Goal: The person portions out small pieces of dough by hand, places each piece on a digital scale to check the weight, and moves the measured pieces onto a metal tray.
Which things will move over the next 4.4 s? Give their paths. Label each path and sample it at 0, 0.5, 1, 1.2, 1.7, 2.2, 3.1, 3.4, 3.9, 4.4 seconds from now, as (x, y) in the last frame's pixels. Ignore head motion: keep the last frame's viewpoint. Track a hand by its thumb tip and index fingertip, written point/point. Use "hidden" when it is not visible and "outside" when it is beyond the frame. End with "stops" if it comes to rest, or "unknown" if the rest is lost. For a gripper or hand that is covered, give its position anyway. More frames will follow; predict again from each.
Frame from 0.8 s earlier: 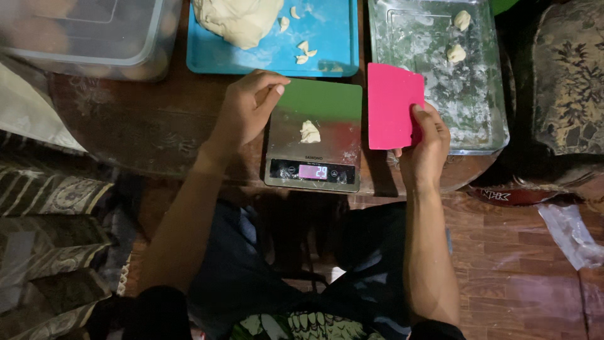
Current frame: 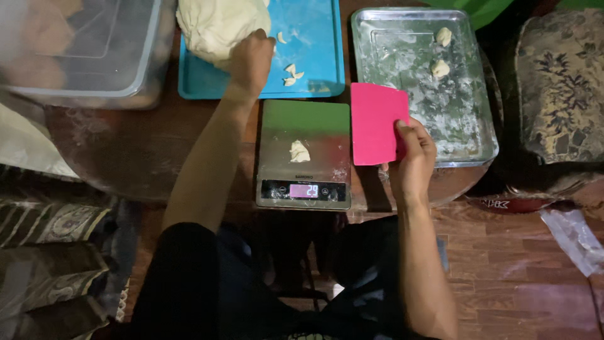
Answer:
pink dough scraper: (378, 124) (379, 125) (378, 125) (379, 124) (381, 124) (381, 125) (386, 121) (385, 122) (376, 126) (374, 137)
small dough portion: (299, 151) (299, 151) (299, 151) (299, 151) (299, 151) (299, 151) (299, 151) (299, 151) (308, 156) (322, 129)
left hand: (268, 51)/(268, 45) (263, 71)/(276, 68) (262, 65)/(264, 66) (269, 72)/(262, 62) (290, 75)/(279, 80) (293, 146)/(299, 151) (196, 79)/(204, 53) (206, 83)/(212, 56) (316, 165)/(311, 145) (321, 120)/(327, 115)
right hand: (400, 123)/(391, 127) (400, 125)/(393, 128) (398, 125)/(393, 130) (400, 125)/(392, 131) (402, 124)/(395, 128) (402, 126)/(394, 122) (406, 124)/(397, 127) (406, 124)/(398, 129) (399, 124)/(394, 122) (392, 134)/(389, 128)

